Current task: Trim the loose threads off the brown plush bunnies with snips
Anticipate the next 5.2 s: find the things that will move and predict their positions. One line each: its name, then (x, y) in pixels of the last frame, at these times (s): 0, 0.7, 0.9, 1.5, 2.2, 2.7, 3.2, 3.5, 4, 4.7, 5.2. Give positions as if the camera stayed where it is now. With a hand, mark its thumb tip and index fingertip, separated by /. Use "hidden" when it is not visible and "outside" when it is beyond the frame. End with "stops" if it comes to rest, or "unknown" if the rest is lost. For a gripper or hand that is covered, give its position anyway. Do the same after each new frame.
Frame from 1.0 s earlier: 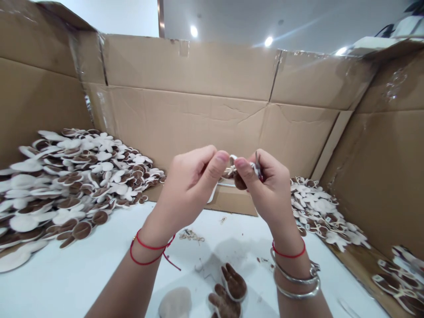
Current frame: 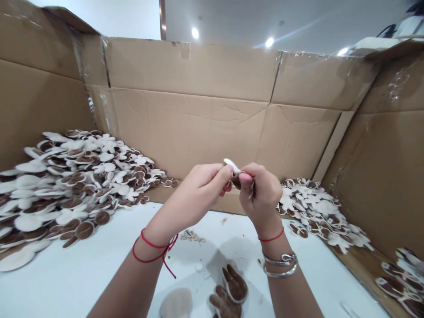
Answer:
brown plush bunny: (236, 176) (243, 172) (246, 171) (249, 171) (238, 176) (234, 168) (241, 170) (237, 176) (237, 180) (244, 176) (240, 173)
red-handled thread snips: (254, 182) (266, 181) (270, 176) (271, 170) (258, 169) (253, 171) (255, 174) (259, 174) (260, 171) (251, 184) (258, 174)
left hand: (237, 164)/(221, 191) (241, 167)/(229, 187) (244, 165)/(233, 185) (243, 163)/(233, 183) (233, 165)/(224, 183) (242, 172)/(223, 185) (239, 168)/(228, 187) (239, 166)/(237, 187) (235, 166)/(231, 189) (234, 160)/(220, 183) (233, 153)/(221, 184)
right hand: (241, 175)/(237, 184) (256, 162)/(248, 179) (262, 154)/(254, 180) (258, 149)/(256, 174) (236, 157)/(241, 180) (238, 161)/(248, 182) (220, 181)/(249, 183) (230, 170)/(251, 176) (233, 163)/(255, 172) (247, 161)/(257, 176) (239, 159)/(256, 172)

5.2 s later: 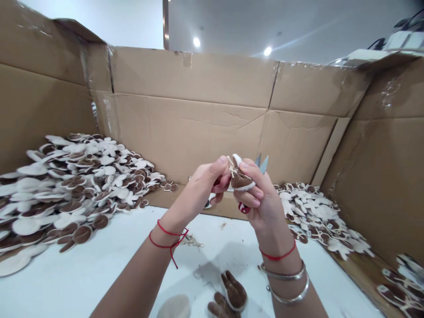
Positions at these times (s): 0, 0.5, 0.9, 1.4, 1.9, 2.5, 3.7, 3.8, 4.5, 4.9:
brown plush bunny: (239, 177) (242, 184) (241, 187) (244, 185) (251, 182) (253, 181) (271, 169) (279, 168) (242, 175) (237, 177)
red-handled thread snips: (256, 178) (261, 177) (254, 181) (258, 177) (260, 194) (259, 219) (281, 170) (287, 170) (262, 180) (262, 175)
beige thread scrap: hidden hidden hidden hidden hidden hidden (200, 171) (199, 178) (190, 257) (190, 257)
left hand: (232, 157)/(220, 188) (249, 176)/(232, 197) (244, 185)/(229, 203) (235, 170)/(219, 190) (234, 169)/(221, 192) (234, 171)/(218, 195) (199, 174)/(198, 185) (199, 180)/(197, 191) (250, 179)/(243, 168) (248, 185)/(241, 170)
right hand: (238, 163)/(254, 176) (239, 170)/(254, 180) (226, 188)/(246, 182) (237, 169)/(255, 176) (250, 172)/(269, 188) (257, 171)/(278, 190) (274, 162)/(281, 168) (283, 161)/(293, 170) (249, 171)/(253, 166) (246, 175)/(254, 168)

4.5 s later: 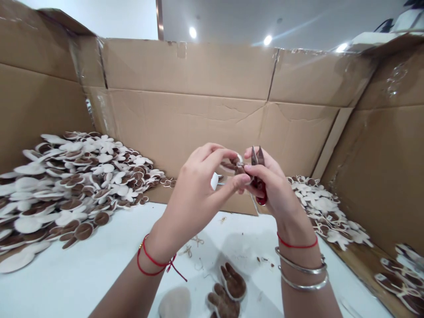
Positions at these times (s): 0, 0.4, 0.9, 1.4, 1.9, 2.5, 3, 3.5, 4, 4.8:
brown plush bunny: (238, 169) (233, 172) (224, 164) (225, 162) (231, 166) (230, 176) (233, 172) (236, 170) (237, 174) (235, 175)
red-handled thread snips: (259, 174) (258, 168) (259, 196) (274, 187) (260, 192) (264, 199) (267, 197) (272, 196) (273, 199) (270, 201)
left hand: (246, 172)/(240, 162) (244, 179)/(237, 163) (232, 173)/(230, 160) (234, 172)/(231, 154) (240, 175)/(235, 159) (235, 181)/(237, 176) (240, 178)/(235, 173) (241, 177)/(234, 175) (242, 180)/(237, 177) (239, 181)/(236, 178)
right hand: (246, 165)/(250, 159) (242, 168)/(250, 162) (246, 179)/(245, 206) (264, 162)/(256, 200) (242, 171)/(249, 209) (239, 177)/(246, 213) (246, 174)/(253, 212) (252, 175)/(260, 214) (248, 178)/(256, 215) (243, 178)/(251, 216)

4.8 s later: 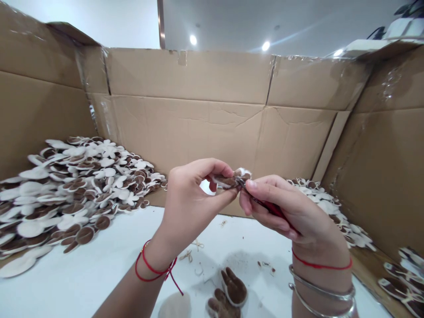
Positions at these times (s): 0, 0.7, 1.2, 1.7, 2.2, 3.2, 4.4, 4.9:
brown plush bunny: (233, 179) (230, 179) (228, 177) (229, 169) (230, 173) (223, 167) (220, 167) (227, 171)
red-handled thread snips: (266, 204) (262, 208) (266, 194) (264, 177) (261, 175) (263, 178) (261, 195) (256, 198)
left hand: (237, 185)/(234, 182) (233, 186)/(229, 186) (235, 184)/(225, 181) (238, 183)/(225, 157) (235, 178)/(230, 191) (226, 166)/(226, 177) (226, 175)/(220, 169) (227, 178)/(223, 172)
right hand: (240, 182)/(248, 219) (237, 182)/(246, 219) (252, 172)/(253, 207) (233, 175)/(240, 180) (234, 174)/(241, 178) (229, 180)/(237, 176) (247, 171)/(231, 159) (240, 175)/(226, 164)

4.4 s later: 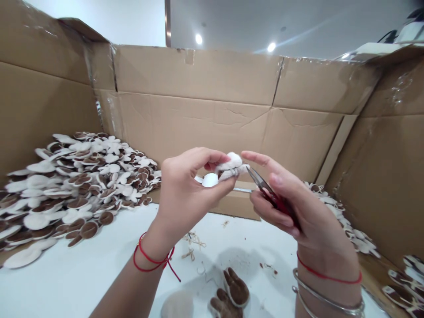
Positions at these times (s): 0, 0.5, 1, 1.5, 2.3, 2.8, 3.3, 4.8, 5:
brown plush bunny: (230, 166) (236, 171) (237, 176) (241, 175) (241, 180) (241, 175) (240, 167) (206, 154) (213, 158)
red-handled thread snips: (272, 196) (267, 199) (315, 183) (278, 174) (269, 175) (276, 176) (305, 178) (251, 175) (244, 182)
left hand: (236, 175)/(230, 168) (236, 178)/(233, 171) (236, 181)/(237, 176) (242, 182)/(238, 175) (243, 166)/(255, 182) (244, 178)/(258, 172) (240, 172)/(246, 162) (212, 159)/(214, 152) (220, 164)/(222, 154)
right hand: (260, 171)/(240, 159) (251, 175)/(236, 164) (312, 155)/(280, 141) (250, 168)/(252, 174) (243, 162)/(242, 179) (251, 163)/(249, 181) (264, 170)/(266, 162) (247, 178)/(245, 201) (231, 184)/(246, 212)

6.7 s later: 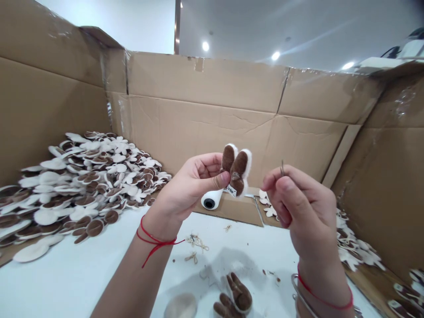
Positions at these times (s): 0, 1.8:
brown plush bunny: (236, 170) (237, 264)
red-handled thread snips: (283, 174) (181, 131)
left hand: (243, 177)/(243, 175) (183, 138)/(180, 170)

